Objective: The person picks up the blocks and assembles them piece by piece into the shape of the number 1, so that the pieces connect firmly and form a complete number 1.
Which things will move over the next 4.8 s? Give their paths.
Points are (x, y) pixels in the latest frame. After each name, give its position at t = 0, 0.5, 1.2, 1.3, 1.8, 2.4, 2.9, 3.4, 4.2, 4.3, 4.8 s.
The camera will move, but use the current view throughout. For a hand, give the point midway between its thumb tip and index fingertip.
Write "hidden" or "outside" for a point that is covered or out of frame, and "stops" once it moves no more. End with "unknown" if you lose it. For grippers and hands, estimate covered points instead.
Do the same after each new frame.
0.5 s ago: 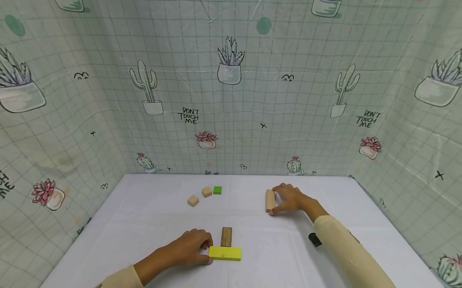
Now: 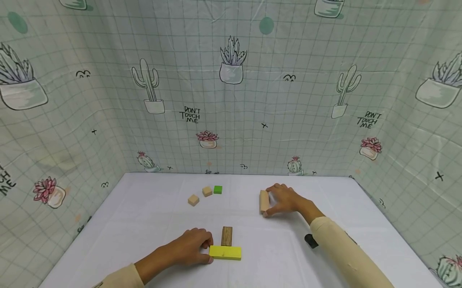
long light wooden block: (264, 202) (260, 203) (254, 205) (253, 206) (248, 207) (244, 209) (242, 210) (239, 210) (235, 211) stops
right hand: (266, 201) (262, 203) (256, 205) (255, 206) (251, 206) (246, 208) (244, 210) (241, 210) (238, 210) stops

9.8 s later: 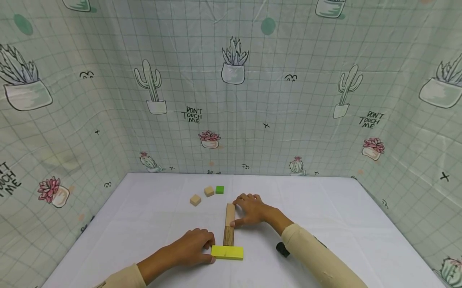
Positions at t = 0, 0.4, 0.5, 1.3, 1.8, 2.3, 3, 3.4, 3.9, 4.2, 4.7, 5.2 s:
right hand: (233, 212) (233, 212) (233, 212) (229, 204) (226, 194) (224, 191) (222, 189) (222, 190) (222, 190) (222, 190) (226, 191) (228, 191)

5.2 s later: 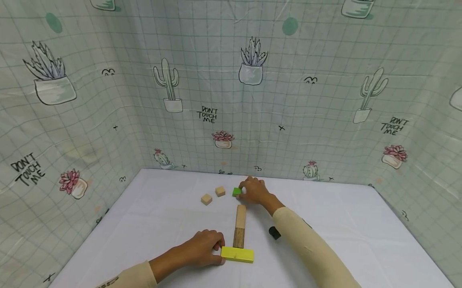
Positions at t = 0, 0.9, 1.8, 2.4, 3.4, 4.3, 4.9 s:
small green block: (237, 192) (240, 194) (247, 197) (249, 198) (248, 200) stops
right hand: (239, 193) (243, 195) (249, 198) (251, 199) stops

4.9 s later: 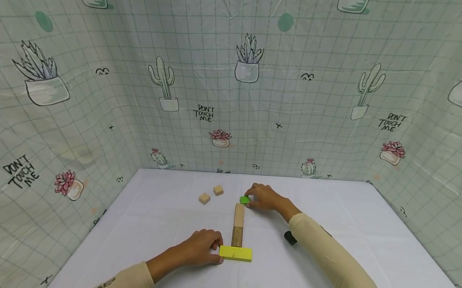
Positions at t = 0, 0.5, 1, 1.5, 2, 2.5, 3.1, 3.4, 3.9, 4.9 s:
left hand: (225, 252) (225, 253) (225, 253) (225, 252) (225, 252) (225, 253) (224, 253) (223, 251) (222, 233) (219, 195)

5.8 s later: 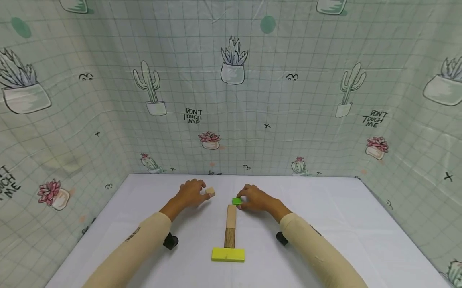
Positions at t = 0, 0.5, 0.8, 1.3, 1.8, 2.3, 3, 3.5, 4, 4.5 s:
small light wooden cube: (210, 191) (210, 191) (210, 192) (210, 191) (211, 191) (211, 192) (213, 193) (216, 195) (220, 196) (221, 197)
left hand: (210, 190) (210, 192) (211, 193) (211, 194) (212, 193) (211, 193) (215, 194) (218, 197) (221, 198) (222, 199)

